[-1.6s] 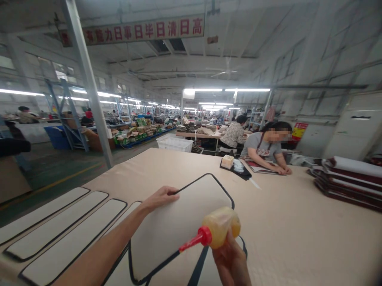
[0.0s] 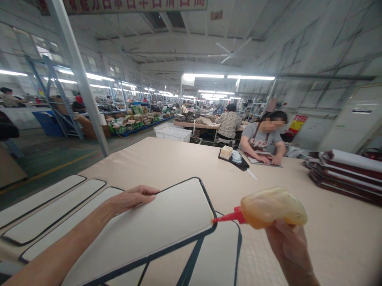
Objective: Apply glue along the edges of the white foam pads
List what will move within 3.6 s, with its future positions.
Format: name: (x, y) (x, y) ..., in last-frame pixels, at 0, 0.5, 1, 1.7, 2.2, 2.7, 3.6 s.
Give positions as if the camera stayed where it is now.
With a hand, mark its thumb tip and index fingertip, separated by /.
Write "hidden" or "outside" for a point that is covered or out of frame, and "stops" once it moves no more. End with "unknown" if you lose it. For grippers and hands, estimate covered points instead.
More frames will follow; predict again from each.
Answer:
glue bottle with red nozzle: (270, 209) (269, 216) (252, 216) (233, 218) (233, 223) (235, 238) (243, 232)
white foam pad with dark border: (146, 230) (158, 229) (163, 229) (165, 222) (170, 213) (177, 206) (198, 215)
left hand: (158, 199)/(167, 196) (162, 203)/(171, 198) (165, 200)/(172, 197) (166, 191)/(168, 192) (169, 185)/(171, 187) (173, 181)/(173, 182) (192, 201)/(193, 186)
right hand: (275, 212)/(276, 198) (272, 220)/(277, 213) (250, 221)/(261, 214) (233, 220)/(239, 212) (234, 228)/(240, 217) (239, 245)/(242, 224) (252, 231)/(254, 212)

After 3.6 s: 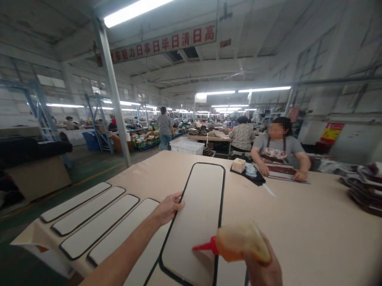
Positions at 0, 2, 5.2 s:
glue bottle with red nozzle: (239, 242) (163, 227) outside
white foam pad with dark border: (196, 221) (131, 220) (187, 270)
left hand: (190, 206)/(194, 194) (136, 213)/(146, 200) (171, 257)/(179, 253)
right hand: (246, 242)/(253, 224) (165, 221)/(180, 206) outside

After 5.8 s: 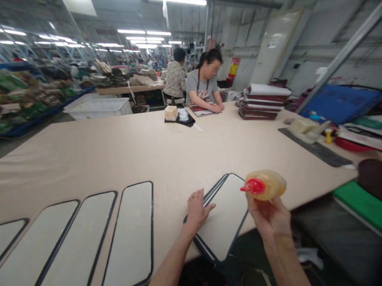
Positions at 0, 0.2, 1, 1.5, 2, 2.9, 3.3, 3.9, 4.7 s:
glue bottle with red nozzle: (264, 185) (280, 193) (327, 217) (321, 188) (283, 139) (281, 146) (282, 157) (279, 162) (286, 167)
white foam pad with dark border: (224, 216) (225, 214) (214, 210) (205, 195) (192, 203) (152, 237) (134, 248) (122, 245) (136, 219)
left hand: (209, 205)/(201, 191) (223, 210)/(212, 193) (210, 202)/(208, 188) (207, 178)/(210, 176) (195, 183)/(205, 182) (158, 193)/(177, 184) (147, 194)/(167, 180) (141, 190)/(161, 179) (143, 183)/(155, 164)
right hand: (273, 187)/(263, 179) (290, 194)/(282, 185) (351, 223)/(336, 206) (341, 190)/(329, 179) (297, 139)/(281, 126) (293, 146)/(282, 129) (292, 158)/(283, 142) (289, 163)/(273, 144) (290, 170)/(304, 149)

